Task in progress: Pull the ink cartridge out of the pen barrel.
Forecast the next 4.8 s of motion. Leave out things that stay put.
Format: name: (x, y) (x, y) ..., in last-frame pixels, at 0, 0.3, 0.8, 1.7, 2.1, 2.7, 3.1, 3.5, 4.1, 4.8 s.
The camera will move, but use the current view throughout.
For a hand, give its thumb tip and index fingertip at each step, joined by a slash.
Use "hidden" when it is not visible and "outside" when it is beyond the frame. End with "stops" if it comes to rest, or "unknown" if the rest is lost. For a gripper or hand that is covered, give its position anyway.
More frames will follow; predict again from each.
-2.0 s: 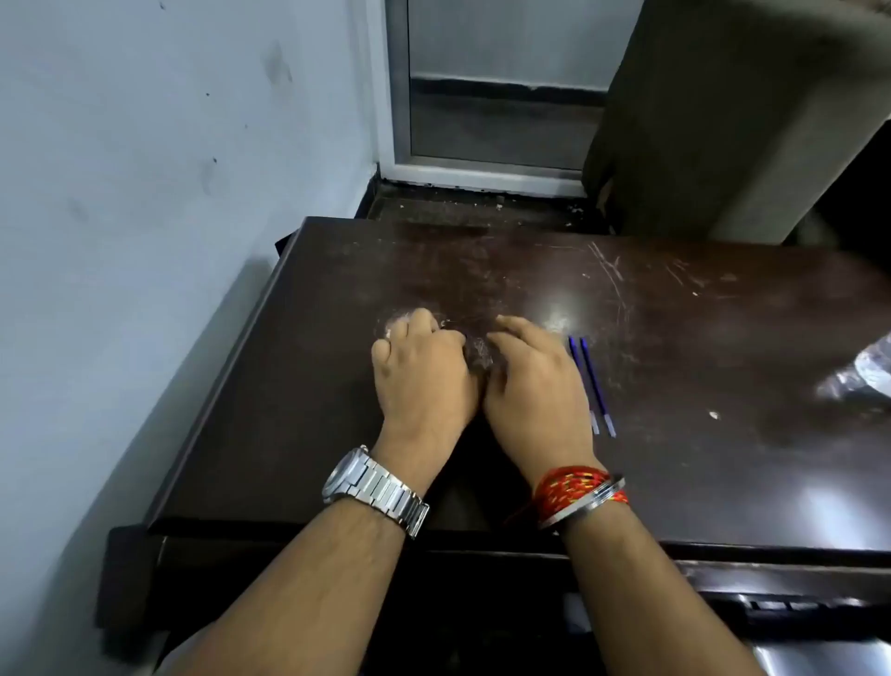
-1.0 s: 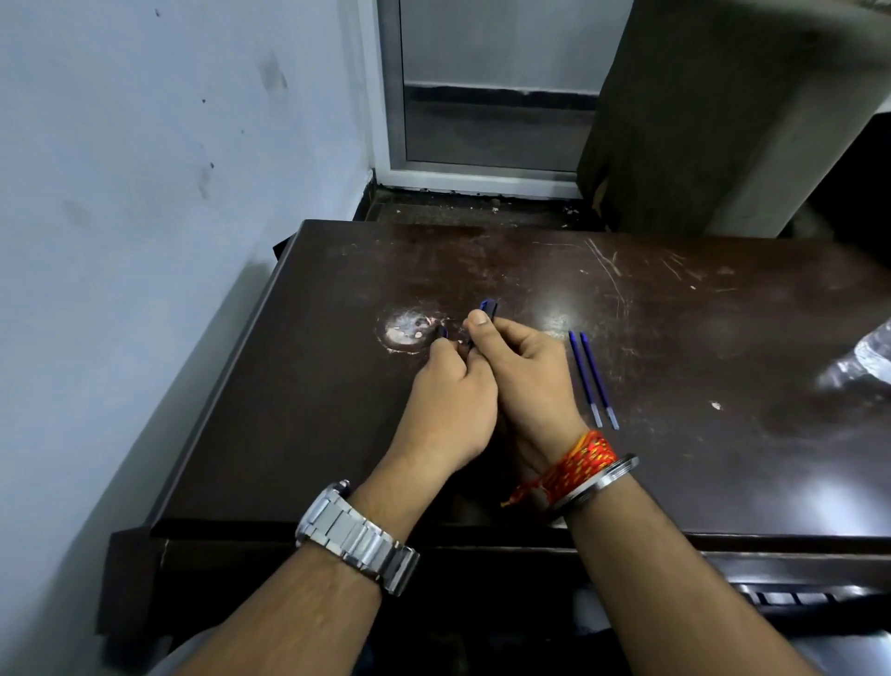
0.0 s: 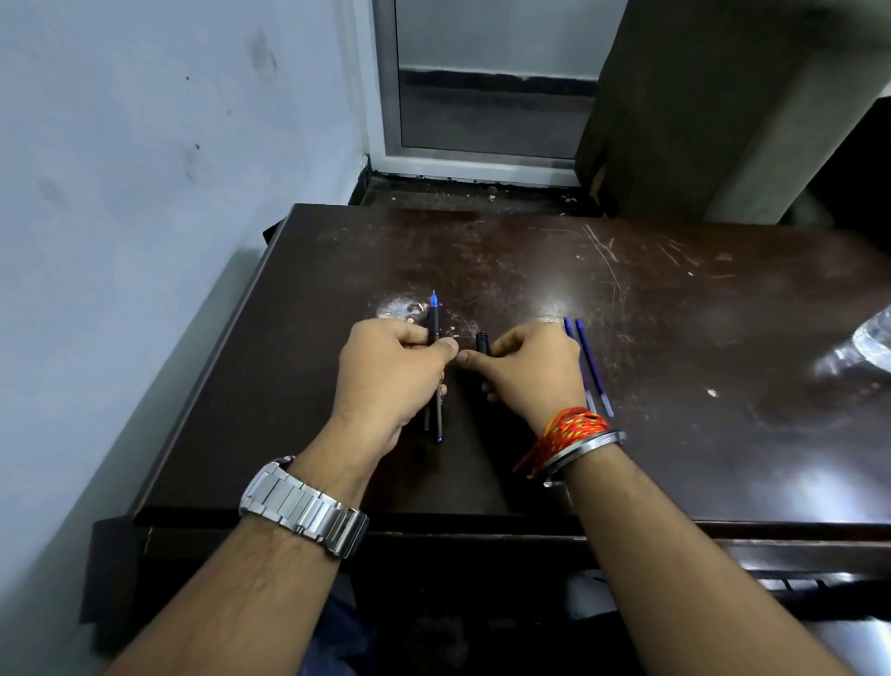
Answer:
black pen barrel: (436, 379) (438, 379) (458, 380) (450, 384) (450, 383) (449, 386) (450, 386) stops
black pen grip section with blue tip: (433, 311) (446, 312) (471, 309) (464, 306) (463, 306) (464, 303) (461, 303) (460, 300) stops
left hand: (450, 340)/(450, 348) (460, 345)/(445, 341) (478, 361)/(462, 359) (467, 346)/(461, 340) (469, 346)/(457, 339) (466, 345)/(458, 338) (468, 345)/(459, 338) (465, 343)/(459, 336) stops
right hand: (458, 351)/(492, 365) (472, 321)/(489, 356) (453, 312)/(458, 328) (466, 309)/(468, 298) (468, 296)/(472, 290) (454, 313)/(470, 295) (457, 317)/(469, 295) (455, 311)/(463, 298) (448, 308)/(463, 297) (449, 303)/(466, 295)

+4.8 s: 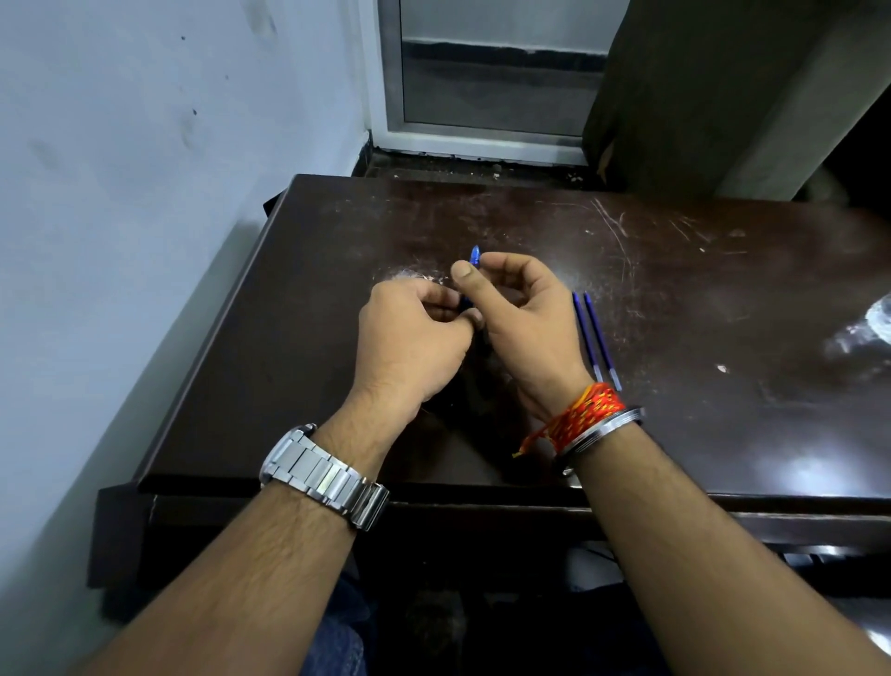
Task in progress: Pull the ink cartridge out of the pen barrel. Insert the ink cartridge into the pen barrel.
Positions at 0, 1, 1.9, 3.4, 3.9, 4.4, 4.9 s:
black pen barrel: (465, 357) hidden hidden (451, 367) (454, 369) (437, 399) hidden
black pen grip section with blue tip: (475, 263) (475, 266) (471, 266) (492, 329) (509, 334) (526, 339) (526, 339)
blue ink cartridge: hidden hidden hidden (460, 288) (463, 295) (497, 279) (480, 294)
left hand: (474, 308)/(466, 310) (476, 314)/(473, 310) (477, 315)/(471, 313) (474, 322)/(456, 315) (472, 330)/(469, 324) (470, 362)/(460, 350) (480, 316)/(479, 330)
right hand: (459, 270)/(475, 264) (470, 277)/(474, 260) (461, 275)/(482, 257) (500, 292)/(495, 310) (456, 299)/(451, 308) (511, 251)/(505, 263) (478, 280)/(477, 294)

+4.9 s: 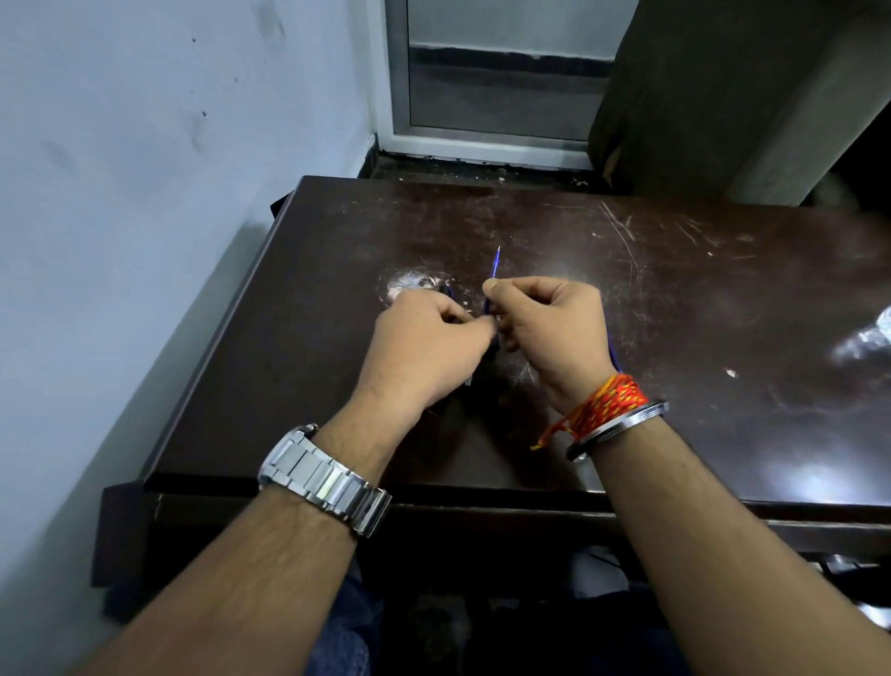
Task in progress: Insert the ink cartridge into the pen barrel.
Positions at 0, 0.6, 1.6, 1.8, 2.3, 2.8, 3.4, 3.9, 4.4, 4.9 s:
black pen barrel: hidden hidden (445, 314) (439, 301) (434, 347) stops
black pen grip section with blue tip: (533, 342) (533, 342) (533, 342) (533, 342) (533, 342) (533, 342) (572, 326) (504, 329) (509, 331) (520, 336)
blue ink cartridge: (490, 295) (464, 347) stops
left hand: (488, 318)/(487, 332) (456, 345)/(446, 345) (464, 322)/(457, 338) (450, 306)/(466, 326) (448, 301)/(446, 287) (451, 301)/(447, 295) (452, 306)/(451, 296) (451, 308)/(456, 307) (453, 307)/(456, 301) (456, 306)/(454, 299)
right hand: (486, 283)/(485, 296) (487, 298)/(486, 304) (554, 305)/(538, 315) (561, 296)/(553, 300) (572, 298)/(564, 303) (599, 340)/(613, 344) (572, 330)/(590, 331) (511, 333)/(530, 357) (509, 333)/(528, 357) (594, 337)/(618, 340)

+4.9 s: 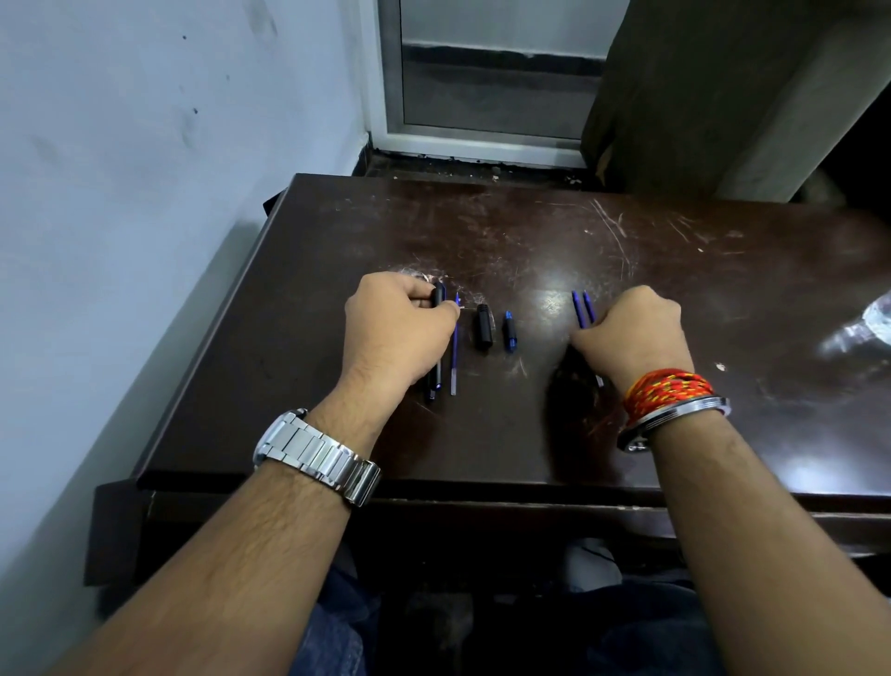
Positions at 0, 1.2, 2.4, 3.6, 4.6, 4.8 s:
black pen barrel: (433, 346) (490, 367) (487, 366) (485, 361) (474, 356) (478, 354)
black pen grip section with blue tip: (510, 332) (510, 332) (556, 235) (513, 256) (490, 268) (489, 269)
blue ink cartridge: (582, 321) (527, 242) (504, 295) (502, 296) hidden hidden
left hand: (449, 302)/(448, 295) (521, 340)/(508, 321) (514, 340)/(500, 317) (509, 335)/(505, 308) (499, 321)/(489, 297) (511, 322)/(482, 289)
right hand: (586, 332)/(610, 334) (516, 256)/(512, 267) (551, 242)/(540, 247) (513, 269)/(499, 271) (489, 272)/(489, 257) (485, 283)/(485, 265)

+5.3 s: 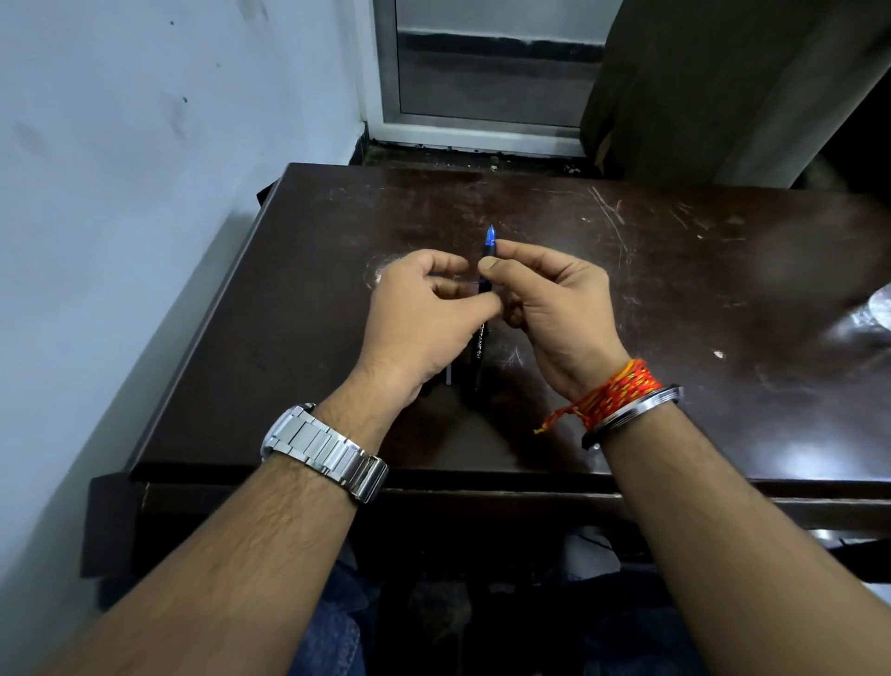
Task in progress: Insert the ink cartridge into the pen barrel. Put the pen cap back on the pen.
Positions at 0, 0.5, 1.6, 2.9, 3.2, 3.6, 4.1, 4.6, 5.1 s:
black pen barrel: (480, 339) (479, 343) (480, 343) (453, 335) (457, 340) (475, 364) (473, 353) (473, 347) (464, 346)
black pen cap with blue clip: hidden hidden hidden (481, 313) (482, 316) (529, 234) (489, 252) (484, 259) (485, 258)
black pen grip section with blue tip: (489, 252) (484, 253) (483, 255) (453, 260) (458, 264) (490, 288) hidden hidden hidden
left hand: (502, 300)/(475, 271) (493, 303)/(476, 271) (498, 298)/(467, 272) (474, 301)/(453, 282) (476, 308)/(454, 290) (500, 342)/(484, 318) (501, 327)/(486, 303) (501, 310)/(465, 272) (502, 303)/(458, 261)
right hand: (483, 266)/(485, 252) (479, 271)/(481, 257) (478, 272)/(482, 258) (483, 279)/(486, 285) (474, 324)/(490, 328) (521, 247)/(517, 248) (492, 265)/(481, 263) (491, 279)/(477, 226) (486, 278)/(476, 224)

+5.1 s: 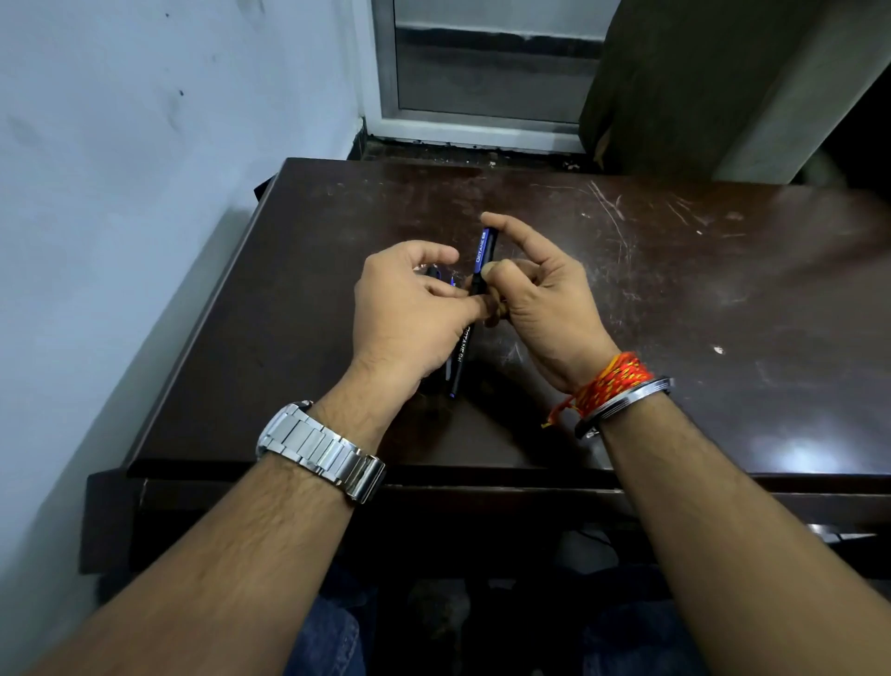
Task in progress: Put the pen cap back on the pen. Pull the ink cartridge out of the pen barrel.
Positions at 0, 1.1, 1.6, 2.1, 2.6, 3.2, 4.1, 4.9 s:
black pen barrel: (464, 342) (519, 325) (578, 339) (576, 339) hidden hidden hidden hidden
black pen cap with blue clip: (484, 252) (524, 255) (569, 285) (566, 283) hidden hidden hidden hidden
black pen barrel: (427, 363) (427, 363) (427, 363) (427, 363) (430, 341) (472, 334) (409, 258) (439, 336)
black pen cap with blue clip: (433, 273) (433, 273) (433, 273) (433, 273) (432, 287) (490, 247) (539, 217) (489, 330)
left hand: (502, 298)/(458, 256) (515, 302)/(459, 260) (474, 288)/(436, 272) (455, 298)/(427, 290) (446, 311)/(427, 328) (487, 290)/(495, 309) (417, 263)/(432, 288) (467, 303)/(445, 294)
right hand: (485, 272)/(476, 218) (519, 282)/(517, 300) (571, 293)/(584, 300) (568, 292)/(582, 303) (528, 281)/(526, 293) (477, 256)/(474, 267) (526, 217)/(519, 225) (479, 247)/(476, 293)

